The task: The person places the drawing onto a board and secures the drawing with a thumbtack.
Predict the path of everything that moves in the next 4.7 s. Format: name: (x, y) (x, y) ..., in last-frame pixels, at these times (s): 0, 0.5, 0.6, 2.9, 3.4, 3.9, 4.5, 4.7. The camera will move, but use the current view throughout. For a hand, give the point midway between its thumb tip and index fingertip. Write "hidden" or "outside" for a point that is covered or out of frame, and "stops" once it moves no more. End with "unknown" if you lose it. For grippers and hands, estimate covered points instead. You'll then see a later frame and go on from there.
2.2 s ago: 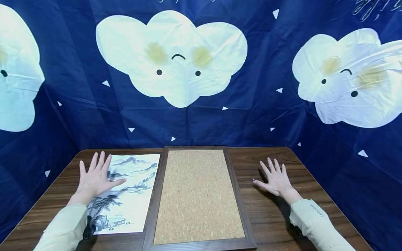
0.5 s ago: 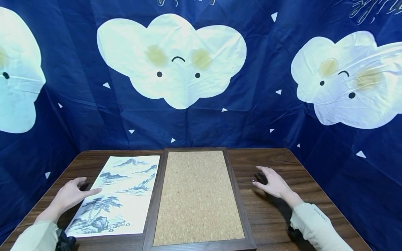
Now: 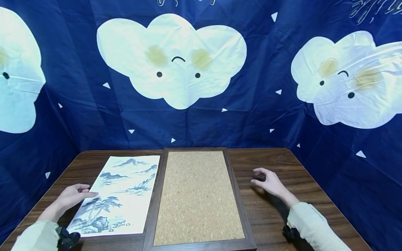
ink landscape drawing on white paper: (121, 192) (122, 192) (122, 192) (120, 183) (124, 177) (128, 172) (160, 174) (171, 174)
left hand: (85, 191) (86, 196) (87, 197) (80, 184) unknown

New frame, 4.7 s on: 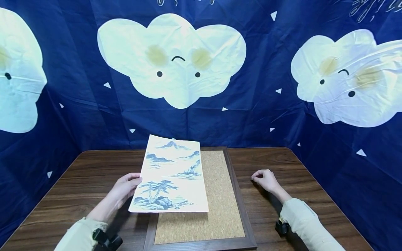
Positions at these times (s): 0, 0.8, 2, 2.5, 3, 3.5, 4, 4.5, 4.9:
ink landscape drawing on white paper: (171, 173) (195, 188) (198, 191) stops
small thumbtack: (252, 179) (252, 179) (252, 180) (252, 180) (252, 180) (252, 180) (245, 180) (239, 179) (232, 179)
left hand: (137, 179) (160, 189) (162, 194) (163, 195) (158, 188) (150, 186) (151, 190) stops
right hand: (248, 179) (248, 180) (248, 180) (248, 180) (247, 181) (247, 181) (242, 181) (235, 179) (228, 179)

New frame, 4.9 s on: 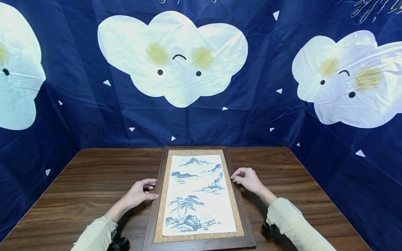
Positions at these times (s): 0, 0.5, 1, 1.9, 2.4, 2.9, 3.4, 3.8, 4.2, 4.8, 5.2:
small thumbtack: (232, 178) (229, 178) (225, 175) (213, 164) (204, 161) (200, 159) stops
right hand: (228, 178) (223, 175) (219, 174) (207, 165) (198, 162) (194, 159) stops

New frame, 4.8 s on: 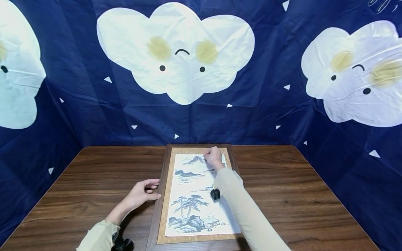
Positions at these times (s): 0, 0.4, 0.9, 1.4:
right hand: (199, 156) (200, 155) (216, 152) (238, 161)

